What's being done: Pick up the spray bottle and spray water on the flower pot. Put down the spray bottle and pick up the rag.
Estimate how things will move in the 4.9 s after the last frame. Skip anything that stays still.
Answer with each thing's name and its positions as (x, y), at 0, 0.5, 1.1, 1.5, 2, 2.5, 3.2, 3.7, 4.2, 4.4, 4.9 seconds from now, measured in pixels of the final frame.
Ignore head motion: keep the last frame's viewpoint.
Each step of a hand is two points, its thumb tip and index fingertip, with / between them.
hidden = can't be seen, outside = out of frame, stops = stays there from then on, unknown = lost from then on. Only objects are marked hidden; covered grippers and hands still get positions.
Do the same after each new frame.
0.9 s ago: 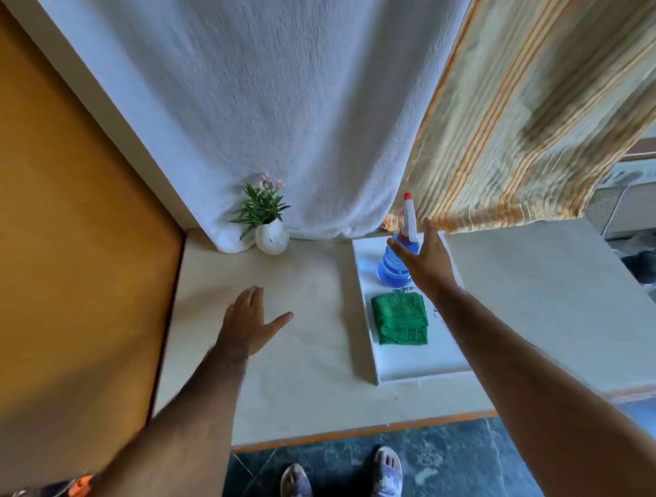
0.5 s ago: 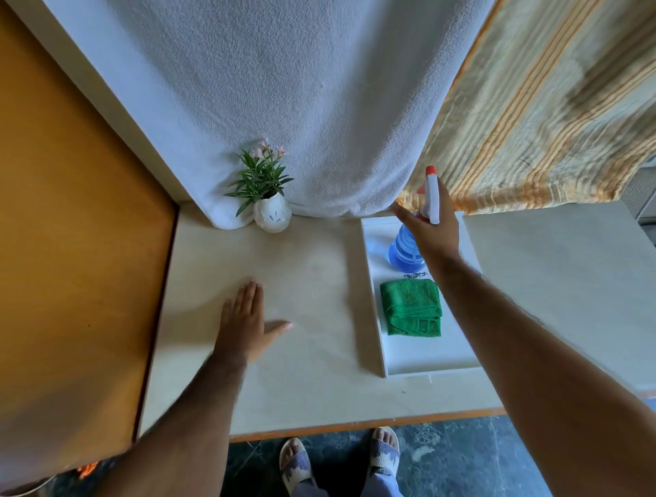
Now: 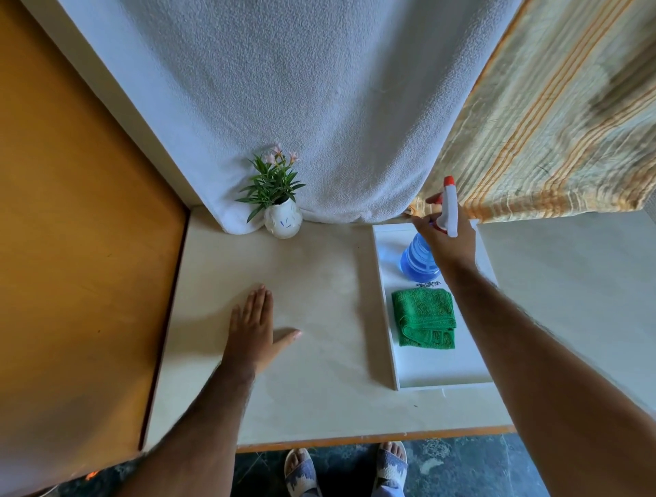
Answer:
blue spray bottle: (427, 246) (429, 242) (333, 293) (324, 289) (325, 289) (326, 289) (405, 220) (419, 236) (415, 239) (420, 235) (420, 235)
left hand: (300, 330)/(268, 298) (299, 331)/(268, 298) (265, 324)/(238, 297) stops
right hand: (417, 219)/(430, 208) (427, 215)/(426, 215) (292, 251)/(304, 261) (282, 243)/(297, 255) (277, 246)/(297, 256) (281, 248)/(299, 259) (403, 187)/(401, 175) (417, 203)/(424, 191) (401, 209)/(419, 201) (429, 253)/(460, 230) (414, 349)/(417, 299)

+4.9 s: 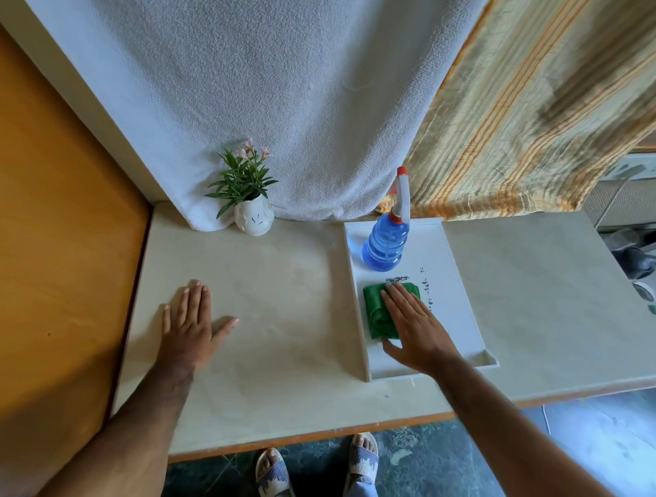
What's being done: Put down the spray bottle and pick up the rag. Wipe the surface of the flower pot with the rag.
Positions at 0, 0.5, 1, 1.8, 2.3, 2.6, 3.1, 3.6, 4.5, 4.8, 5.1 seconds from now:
green folded rag: (387, 309) (383, 299) (271, 249) (252, 235) (251, 240) (228, 227) (227, 226) (234, 221) (254, 245) (269, 249) (351, 280)
right hand: (385, 341)/(388, 293) (404, 321)/(392, 284) (302, 266)/(285, 233) (276, 263)/(260, 231) (274, 260)/(258, 236) (248, 240)/(238, 224) (250, 237)/(239, 222) (258, 234)/(245, 218) (275, 259)/(265, 246) (295, 266)/(279, 238) (374, 299)/(359, 265)

